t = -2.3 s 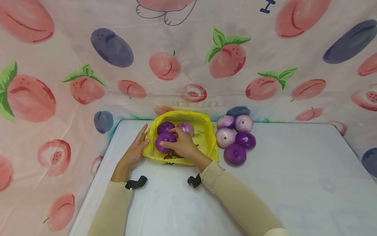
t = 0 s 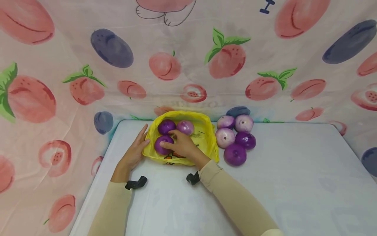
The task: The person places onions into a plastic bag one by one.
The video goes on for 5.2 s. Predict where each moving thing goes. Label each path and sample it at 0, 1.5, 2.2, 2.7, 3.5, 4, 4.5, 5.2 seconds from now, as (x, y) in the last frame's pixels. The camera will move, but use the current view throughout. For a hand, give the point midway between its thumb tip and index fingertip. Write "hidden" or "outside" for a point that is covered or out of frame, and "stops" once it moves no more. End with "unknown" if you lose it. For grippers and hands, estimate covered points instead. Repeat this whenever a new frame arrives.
dark purple onion: (246, 140) (246, 140) (246, 140) (245, 140) (245, 140) (246, 140) (248, 136) (236, 132)
right hand: (166, 137) (230, 123) (247, 131) (246, 134) (247, 137) (248, 137) (250, 133) (239, 129)

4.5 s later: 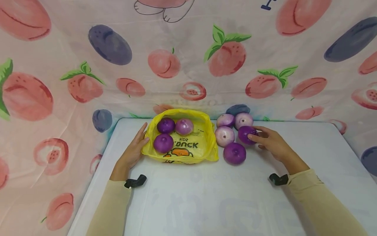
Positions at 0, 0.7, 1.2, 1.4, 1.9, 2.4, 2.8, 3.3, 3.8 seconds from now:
dark purple onion: (247, 135) (236, 131) (222, 130) (217, 131) (197, 133) (183, 132) (175, 139) (166, 147) (164, 146)
right hand: (250, 131) (239, 128) (224, 126) (217, 127) (199, 128) (184, 128) (175, 135) (166, 142) (165, 143)

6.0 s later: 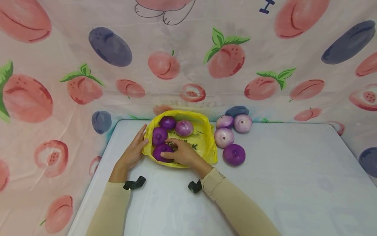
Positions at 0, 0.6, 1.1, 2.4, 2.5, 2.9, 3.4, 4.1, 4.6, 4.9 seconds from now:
right hand: (165, 147) (174, 137) (186, 131) (223, 121) (226, 120) (239, 120) (246, 120) (245, 121) stops

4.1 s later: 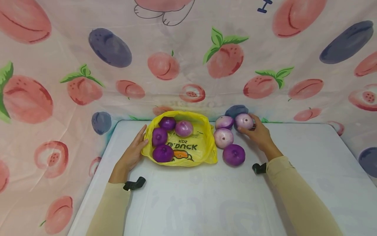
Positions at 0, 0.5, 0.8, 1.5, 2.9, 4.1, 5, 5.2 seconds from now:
purple and white onion: (244, 123) (242, 123) (242, 123) (243, 126) (232, 123) (217, 130) (198, 133) (195, 133)
right hand: (244, 121) (243, 120) (241, 121) (241, 124) (229, 121) (210, 129) (193, 131) (190, 132)

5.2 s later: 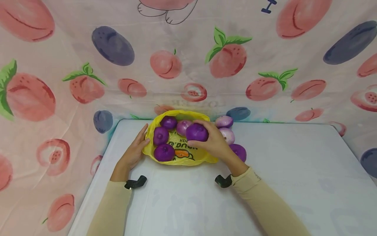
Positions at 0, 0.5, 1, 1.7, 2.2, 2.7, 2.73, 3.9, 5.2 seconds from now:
purple and white onion: (197, 133) (190, 134) (186, 136) (180, 139) stops
right hand: (191, 132) (186, 131) (183, 133) (178, 136) (179, 134) (178, 133) (178, 133) (178, 131) (217, 128)

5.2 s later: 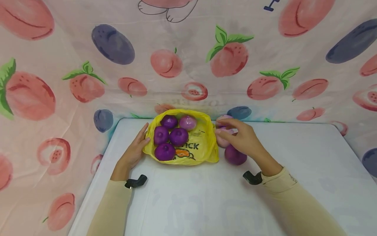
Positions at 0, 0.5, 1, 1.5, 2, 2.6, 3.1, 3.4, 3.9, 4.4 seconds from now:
purple onion: (236, 155) (236, 155) (236, 155) (236, 154) (236, 155) (236, 155) (236, 155) (236, 155) (232, 153) (224, 149)
right hand: (218, 127) (235, 140) (236, 147) (235, 151) (234, 152) (234, 153) (234, 153) (234, 152) (231, 149) (223, 145)

